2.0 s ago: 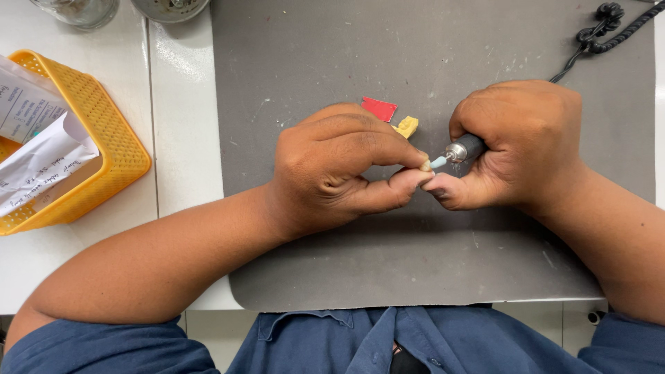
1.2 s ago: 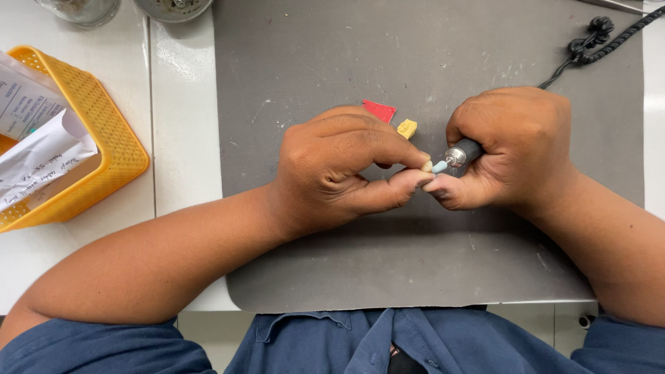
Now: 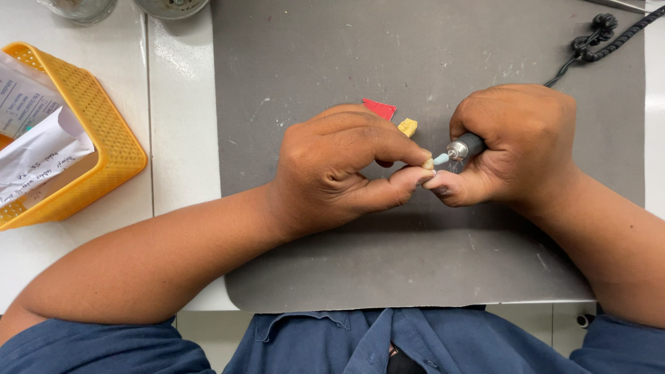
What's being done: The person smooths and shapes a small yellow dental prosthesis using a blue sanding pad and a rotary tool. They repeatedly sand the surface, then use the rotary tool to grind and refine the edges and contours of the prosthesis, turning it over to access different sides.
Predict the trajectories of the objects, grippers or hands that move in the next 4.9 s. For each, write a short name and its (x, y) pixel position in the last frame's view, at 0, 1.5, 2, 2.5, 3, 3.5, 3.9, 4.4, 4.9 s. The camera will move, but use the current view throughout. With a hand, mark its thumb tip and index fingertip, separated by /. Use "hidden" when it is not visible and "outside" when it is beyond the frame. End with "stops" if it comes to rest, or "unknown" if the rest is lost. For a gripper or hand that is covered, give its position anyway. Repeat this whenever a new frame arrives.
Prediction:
small ivory dental crown: (428, 163) (427, 162) (429, 166) (429, 165) (427, 161) (422, 156) (419, 154) stops
left hand: (420, 170)/(414, 161) (422, 174)/(419, 160) (423, 180)/(421, 163) (419, 175)/(419, 161) (420, 170)/(419, 158) (416, 158)/(410, 151) (413, 154)/(407, 150) (412, 156)/(406, 152) (407, 155)/(402, 150)
right hand: (420, 183)/(477, 145) (418, 186)/(474, 145) (418, 190)/(476, 149) (417, 189)/(476, 150) (417, 186)/(475, 144) (409, 169)/(475, 140) (408, 173)/(476, 141) stops

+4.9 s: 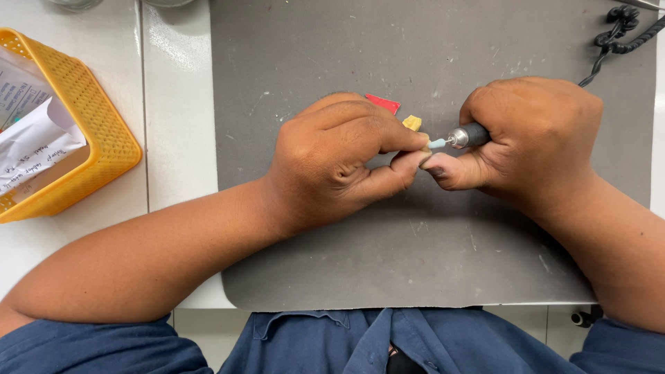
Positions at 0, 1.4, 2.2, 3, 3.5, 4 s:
black corded rotary tool: (473, 134) (471, 132) (476, 143) (468, 148) (462, 145) (465, 138)
small ivory dental crown: (426, 146) (421, 145) (427, 157) (428, 163) (427, 158) (436, 163)
left hand: (415, 149)/(410, 144) (416, 146)/(409, 145) (419, 158)/(411, 157) (424, 168)/(411, 164) (417, 162)/(411, 159) (430, 168)/(425, 158)
right hand: (417, 169)/(483, 132) (414, 167)/(486, 130) (416, 172)/(480, 138) (421, 189)/(477, 145) (414, 180)/(478, 144) (422, 174)/(478, 145)

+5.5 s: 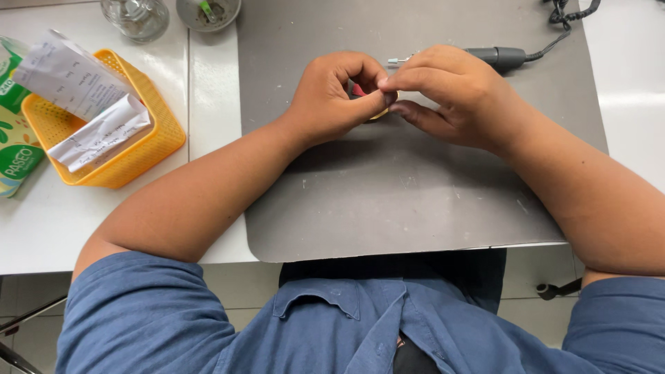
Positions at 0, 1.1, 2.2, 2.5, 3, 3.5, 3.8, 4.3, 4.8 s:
small ivory dental crown: hidden hidden hidden hidden (392, 91) (396, 93) (395, 96) (394, 102) (393, 108)
yellow dental model: (378, 113) (384, 116) (383, 120) (383, 121) (399, 108) (407, 117) (403, 126) (422, 104) (409, 123)
left hand: (389, 96)/(381, 93) (370, 121)/(369, 90) (379, 113)/(370, 85) (379, 111)/(370, 80) (377, 99)/(363, 88) (390, 115)/(388, 84) (385, 115)/(382, 86) (385, 100)/(384, 82) (394, 109)/(379, 79)
right hand: (399, 110)/(390, 86) (406, 95)/(402, 86) (398, 116)/(396, 105) (395, 120)/(390, 108) (395, 112)/(397, 81) (415, 116)/(418, 80) (412, 121)/(418, 90) (419, 108)/(424, 67) (410, 123)/(418, 93)

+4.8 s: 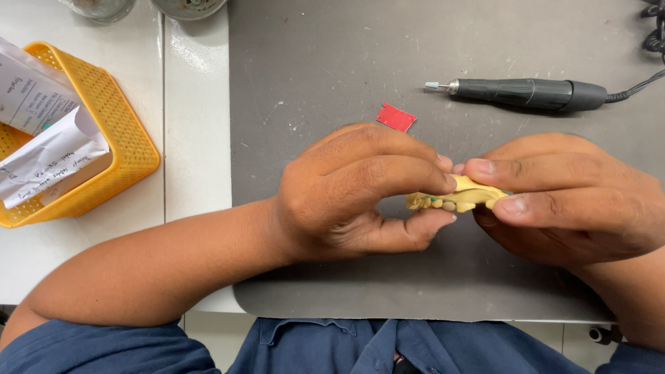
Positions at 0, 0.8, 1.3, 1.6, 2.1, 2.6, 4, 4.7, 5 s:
small ivory dental crown: (449, 206) (462, 186) (470, 175) (464, 179) (467, 182) (470, 185) hidden hidden (460, 174)
yellow dental model: (457, 194) (469, 184) (461, 180) (448, 175) (447, 180) (452, 186) (448, 184) (443, 181) (451, 174)
left hand: (452, 215)/(443, 183) (450, 212)/(445, 183) (446, 209)/(453, 144) (451, 203)/(462, 144) (451, 214)/(462, 157) (448, 206)/(461, 158) (439, 185)/(452, 152) (445, 206)/(450, 164) (436, 188)/(442, 148)
right hand: (461, 207)/(494, 194) (480, 193)/(503, 163) (466, 200)/(492, 153) (466, 188)/(480, 163) (463, 193)/(476, 173) (466, 194)/(480, 169) (470, 185)/(468, 179) (466, 199)/(471, 196) (477, 198)/(473, 166)

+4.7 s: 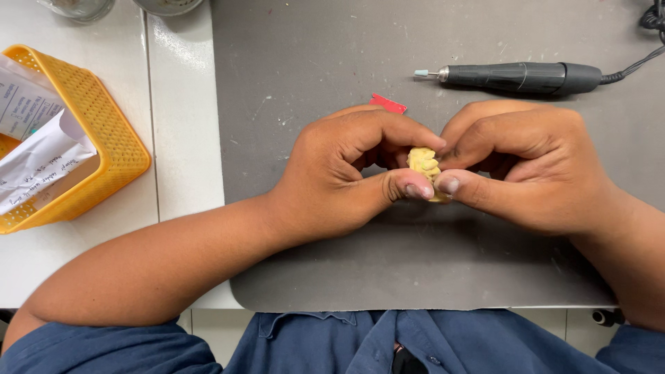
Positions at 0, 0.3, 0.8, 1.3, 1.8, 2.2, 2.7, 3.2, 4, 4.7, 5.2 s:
small ivory dental crown: hidden (439, 161) (422, 133) (400, 138) (404, 130) (407, 120) (394, 137) (400, 137) (395, 129) (387, 130) (394, 139)
yellow dental model: (426, 169) (435, 164) (427, 153) (406, 176) (419, 186) (420, 184) (426, 184) stops
red and blue paper strip: (389, 104) (389, 104) (389, 104) (389, 104) (389, 104) (389, 104) (389, 104) (389, 104) (410, 100) (405, 98) (450, 138)
left hand: (427, 191)/(430, 152) (415, 173)/(420, 137) (400, 150)/(402, 131) (386, 141)/(377, 132) (399, 116)/(392, 111) (390, 123)/(384, 110) (391, 135)/(390, 129) (403, 139)/(407, 126) (396, 133)/(398, 120) (397, 134)/(398, 123) (386, 143)/(387, 131)
right hand: (449, 185)/(454, 183) (458, 183)/(451, 152) (437, 152)/(434, 120) (425, 157)/(415, 133) (425, 148)/(425, 131) (431, 146)/(425, 120) (404, 99)/(417, 81) (411, 100)/(425, 83) (425, 94)/(436, 72) (426, 80)/(434, 88) (458, 100)/(461, 103)

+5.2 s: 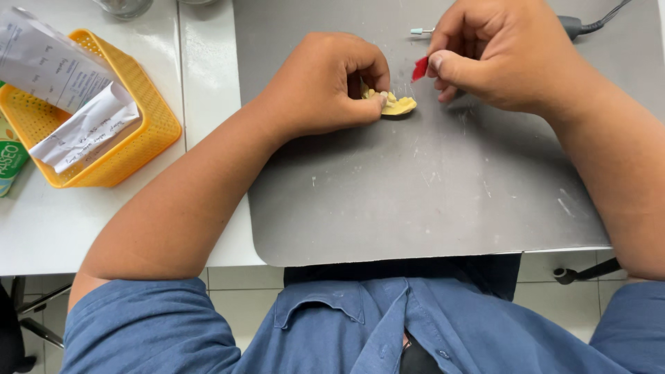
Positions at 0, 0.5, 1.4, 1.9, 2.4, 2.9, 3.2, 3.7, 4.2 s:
small ivory dental crown: (384, 96) (388, 107) (392, 108) (396, 106) (397, 104) (396, 106) (396, 106) hidden hidden
yellow dental model: (395, 105) (395, 105) (395, 105) (395, 105) (395, 105) (395, 105) (395, 105) (405, 107) (398, 91)
red and blue paper strip: (420, 69) (424, 73) (420, 76) (413, 88) (412, 92) (410, 94) (406, 93) (401, 84) (392, 65)
left hand: (378, 100)/(378, 90) (385, 113)/(381, 101) (387, 115)/(387, 100) (391, 111)/(386, 98) (391, 110)/(391, 97) (387, 109)/(393, 97) (391, 105)/(393, 96) (392, 109)/(390, 99) (380, 109)/(385, 87)
right hand: (433, 58)/(435, 60) (428, 84)/(441, 82) (435, 87)/(434, 76) (421, 89)/(413, 84) (417, 91)/(413, 74) (416, 91)/(411, 76) (413, 90)/(410, 77) (418, 110)/(415, 76) (428, 98)/(430, 67)

